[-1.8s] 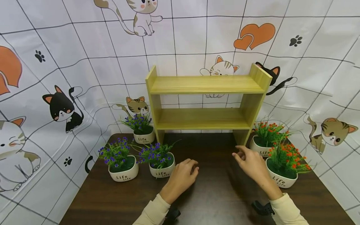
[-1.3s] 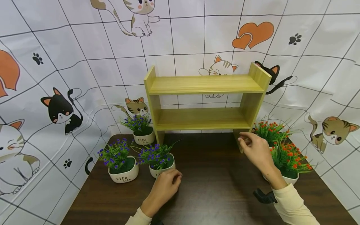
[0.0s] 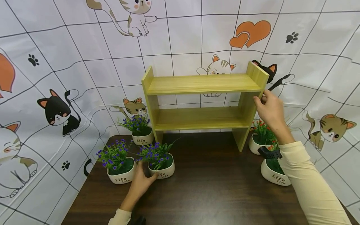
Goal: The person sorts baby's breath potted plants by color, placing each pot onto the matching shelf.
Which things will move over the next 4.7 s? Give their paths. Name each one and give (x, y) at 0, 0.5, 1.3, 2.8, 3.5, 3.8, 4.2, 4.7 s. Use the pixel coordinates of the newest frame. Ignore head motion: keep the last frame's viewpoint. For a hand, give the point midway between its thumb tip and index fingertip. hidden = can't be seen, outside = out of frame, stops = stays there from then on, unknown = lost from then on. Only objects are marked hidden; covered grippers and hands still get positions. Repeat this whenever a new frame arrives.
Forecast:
white pot with purple flowers: (160, 163) (161, 162) (163, 162) (190, 147) (203, 135) (206, 131) (211, 125) (216, 118)
left hand: (151, 164) (156, 164) (159, 166) (183, 151) (195, 139) (199, 134) (204, 129) (209, 121)

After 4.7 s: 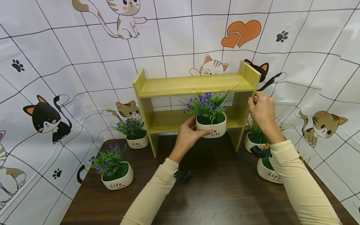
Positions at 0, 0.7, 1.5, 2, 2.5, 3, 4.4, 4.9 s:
white pot with purple flowers: (210, 119) (217, 115) (222, 111) (225, 110) (229, 109) stops
left hand: (203, 122) (211, 118) (215, 112) (218, 110) (221, 110) (222, 110) (198, 117) (181, 126)

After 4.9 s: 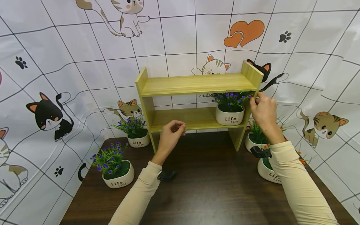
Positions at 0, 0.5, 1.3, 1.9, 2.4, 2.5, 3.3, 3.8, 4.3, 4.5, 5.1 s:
white pot with purple flowers: (115, 168) (115, 168) (115, 168) (115, 168) (115, 168) (115, 168) (117, 167) (118, 167) (119, 167) (121, 167) (124, 163)
left hand: (183, 125) (169, 138) (145, 156) (130, 173) (108, 176) (104, 175) (109, 172) (111, 172) (113, 171) (115, 170) (118, 167)

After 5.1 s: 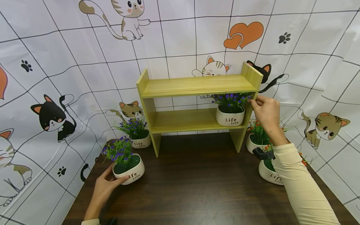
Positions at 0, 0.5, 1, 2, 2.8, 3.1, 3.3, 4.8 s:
white pot with purple flowers: (125, 163) (132, 157) (144, 149) (170, 134) (184, 125) (187, 123) (189, 121) (196, 113)
left hand: (120, 167) (126, 161) (139, 154) (163, 139) (176, 130) (179, 128) (181, 126) (189, 115)

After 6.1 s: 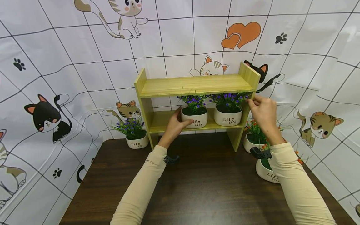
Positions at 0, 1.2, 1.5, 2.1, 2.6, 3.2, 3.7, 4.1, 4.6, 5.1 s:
left hand: (184, 113) (169, 117) (158, 122) (138, 130) (129, 132) (126, 134) (126, 137) (126, 139) (131, 139) (133, 140)

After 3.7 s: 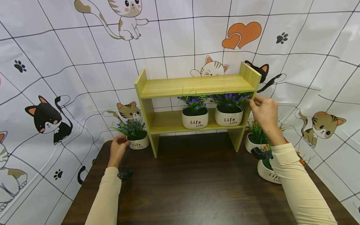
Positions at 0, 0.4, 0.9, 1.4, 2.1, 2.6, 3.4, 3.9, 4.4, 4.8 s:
white pot with purple flowers: (137, 135) (137, 135) (136, 135) (137, 137) (137, 137) (136, 138) (130, 137) (128, 138) stops
left hand: (126, 138) (127, 140) (132, 140) (134, 141) (134, 140) (134, 141) (129, 141) (125, 142) stops

